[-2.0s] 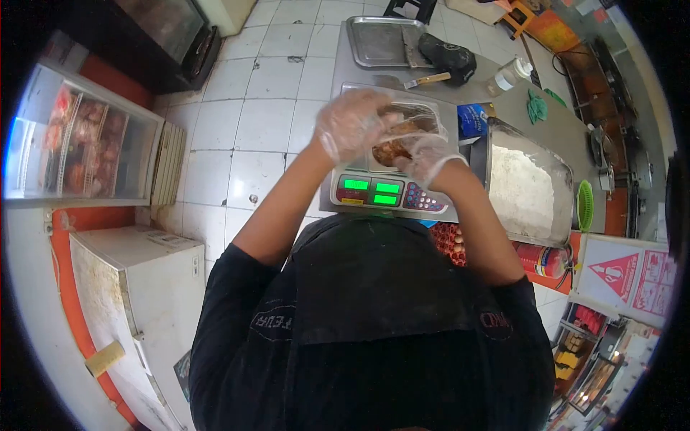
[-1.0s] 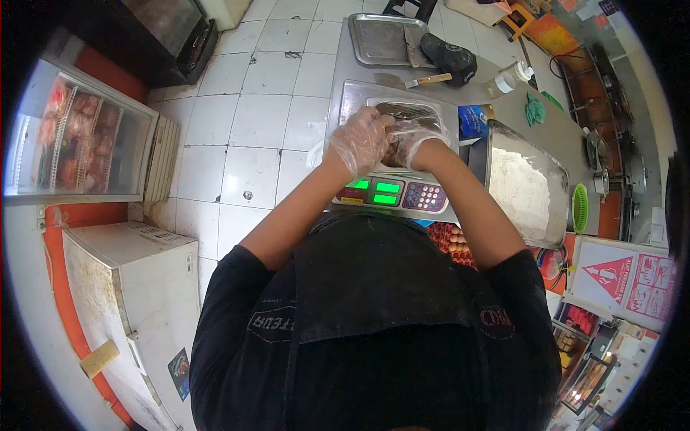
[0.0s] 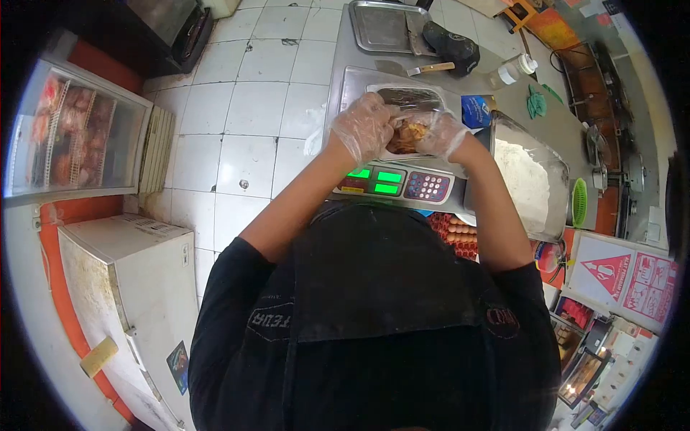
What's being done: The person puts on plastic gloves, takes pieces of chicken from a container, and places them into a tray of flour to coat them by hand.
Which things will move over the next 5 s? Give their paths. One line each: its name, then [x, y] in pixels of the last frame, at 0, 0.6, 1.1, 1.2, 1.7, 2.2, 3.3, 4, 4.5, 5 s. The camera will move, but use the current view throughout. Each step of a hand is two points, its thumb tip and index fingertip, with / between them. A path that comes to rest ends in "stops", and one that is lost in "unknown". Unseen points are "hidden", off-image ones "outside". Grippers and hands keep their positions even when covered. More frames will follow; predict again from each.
handful of raw chicken pieces: [409, 135] [434, 132] [458, 114] [467, 111] [546, 129] [571, 185] [535, 197] [508, 192] stops
left hand: [393, 123]/[395, 112] [399, 122]/[397, 109] [330, 86]/[325, 82] [325, 88]/[320, 83] [310, 103]/[309, 100] [260, 107]/[266, 105] [239, 124]/[241, 119] [239, 129]/[239, 126] [374, 137]/[361, 140] [283, 123]/[286, 130]
right hand: [416, 141]/[404, 123] [443, 139]/[448, 129] [463, 120]/[472, 113] [469, 117]/[477, 109] [548, 135]/[566, 137] [574, 184]/[582, 187] [553, 200]/[555, 190] [548, 198]/[564, 187] [425, 143]/[429, 139] [436, 145]/[435, 140]

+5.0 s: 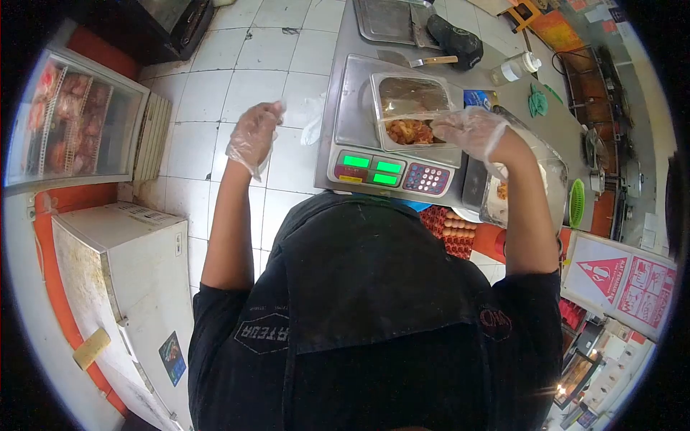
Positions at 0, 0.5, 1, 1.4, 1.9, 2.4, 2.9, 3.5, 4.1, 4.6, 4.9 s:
handful of raw chicken pieces: [410, 131] [398, 127] [416, 118] [456, 110] [484, 112] [495, 111] [568, 164] [543, 192] [510, 189] stops
left hand: [283, 107]/[285, 115] [331, 132]/[326, 129] [316, 142]/[313, 137] [322, 141]/[319, 137] [313, 133]/[310, 132] [309, 134]/[305, 133] [307, 134]/[304, 133] [467, 164]/[454, 156] [526, 196]/[520, 189] [453, 122]/[433, 122] [333, 169]/[323, 170]
right hand: [440, 134]/[439, 130] [394, 136]/[398, 127] [420, 130]/[408, 122] [449, 124]/[443, 107] [481, 117]/[478, 96] [496, 115]/[496, 94] [574, 164]/[578, 150] [559, 184]/[557, 188] [555, 192]/[555, 190] [549, 200]/[549, 187] [539, 165]/[535, 152]

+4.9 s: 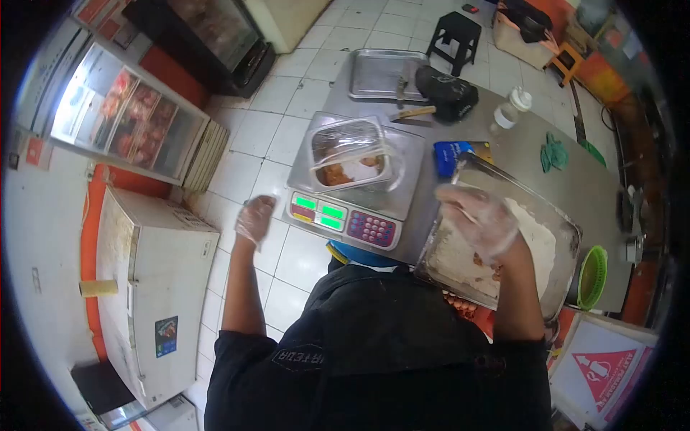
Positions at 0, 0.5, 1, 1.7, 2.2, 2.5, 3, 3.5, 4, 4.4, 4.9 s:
handful of raw chicken pieces: [336, 173] [346, 174] [356, 173] [369, 172] [436, 160] [521, 207] [488, 252] stops
left hand: [272, 202]/[270, 202] [261, 259]/[259, 265] [259, 244]/[256, 253] [253, 250]/[254, 250] [258, 248]/[256, 250] [260, 242]/[256, 250] [270, 239]/[267, 249] [274, 270]/[269, 278] [259, 263]/[259, 267] [258, 249]/[260, 251] [261, 252]/[260, 254]
right hand: [452, 210]/[447, 194] [332, 171]/[347, 170] [340, 175]/[350, 172] [335, 170]/[340, 167] [348, 151]/[352, 132] [442, 198]/[454, 167] [469, 253]/[480, 236] [338, 180]/[351, 177] [336, 175]/[346, 169] [337, 176]/[350, 170] [337, 169]/[346, 167]

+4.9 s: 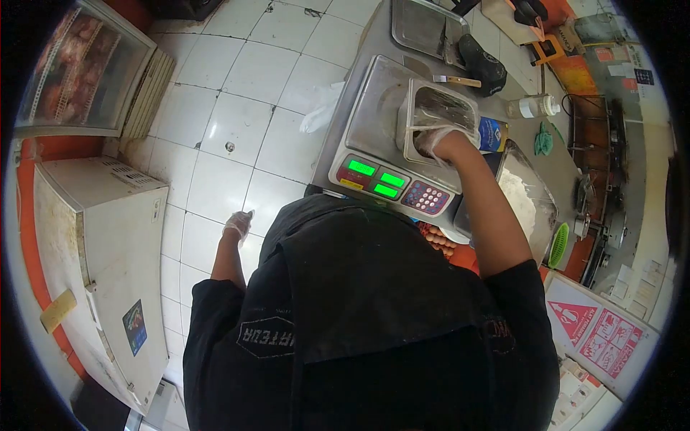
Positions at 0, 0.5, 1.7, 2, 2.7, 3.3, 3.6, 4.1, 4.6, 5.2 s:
small steel food container: [442, 120] [445, 123] [444, 128] [444, 128] [444, 128] [451, 133] [439, 129] [438, 129] [441, 125] [437, 133]
left hand: [253, 216]/[249, 217] [254, 219]/[248, 224] [252, 211]/[247, 213] [254, 206]/[246, 217] [248, 224]/[246, 237] [252, 221]/[250, 215] [243, 221]/[242, 215] [276, 179]/[271, 177] [415, 118]/[402, 116] [370, 89]/[364, 92]
right hand: [421, 139]/[421, 134] [433, 147]/[434, 144] [526, 213]/[530, 198] [457, 162]/[450, 158] [421, 143]/[419, 134] [426, 147]/[423, 138] [414, 148]/[411, 140] [417, 148]/[417, 144] [410, 140]/[406, 137] [577, 175]/[561, 148]

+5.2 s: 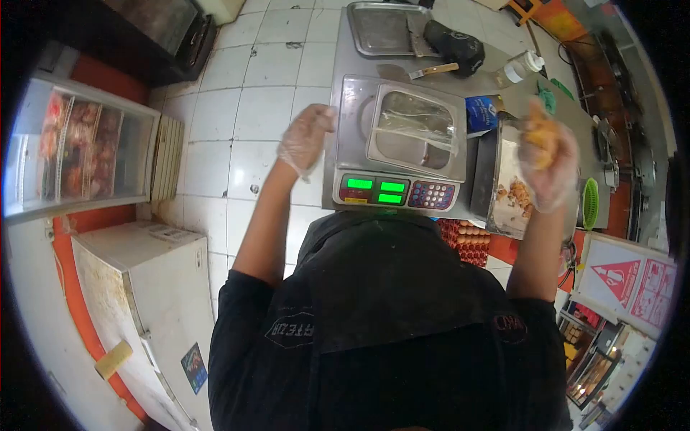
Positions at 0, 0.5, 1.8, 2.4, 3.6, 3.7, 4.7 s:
handful of raw chicken pieces: [541, 138] [571, 177] [534, 201] [545, 199] [526, 197] [512, 190] [533, 183]
left hand: [331, 115]/[332, 117] [260, 137]/[276, 144] [537, 198]/[527, 192] [537, 198]/[533, 194] [524, 171]/[514, 173] [513, 161]/[500, 165] [531, 177]/[521, 167]
right hand: [557, 125]/[531, 103] [592, 166]/[582, 157] [537, 190]/[533, 185] [553, 206]/[550, 199] [547, 196]/[544, 179] [534, 174]/[535, 166] [544, 187]/[542, 178]

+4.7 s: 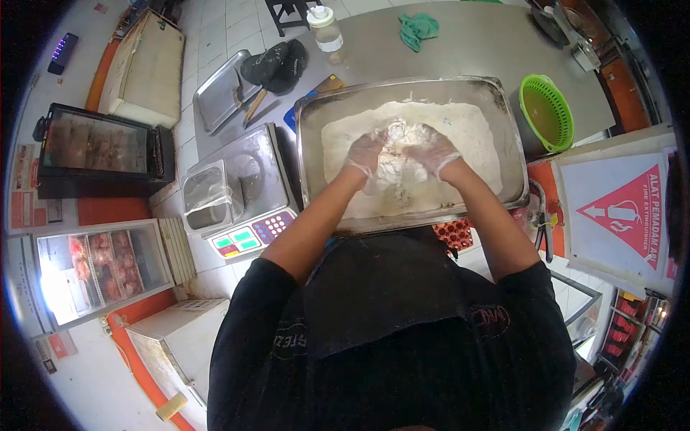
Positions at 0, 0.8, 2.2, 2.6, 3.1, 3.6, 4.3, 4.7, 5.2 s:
handful of raw chicken pieces: [397, 149] [390, 176] [388, 174] [395, 145] [392, 170] [394, 178] [406, 157] [402, 166] [402, 145]
left hand: [388, 143]/[380, 137] [390, 159]/[389, 165] [390, 175]/[391, 177] [374, 149]/[373, 148] [369, 136]/[369, 142] [393, 170]/[396, 180] [368, 136]/[361, 136] [399, 167]/[401, 165] [376, 149]/[377, 157]
right hand: [402, 147]/[412, 132] [377, 190]/[382, 169] [387, 180]/[389, 170] [410, 142]/[411, 137] [388, 149]/[393, 138] [383, 177]/[387, 159] [426, 112]/[427, 100] [399, 183]/[402, 156] [426, 151]/[426, 124]

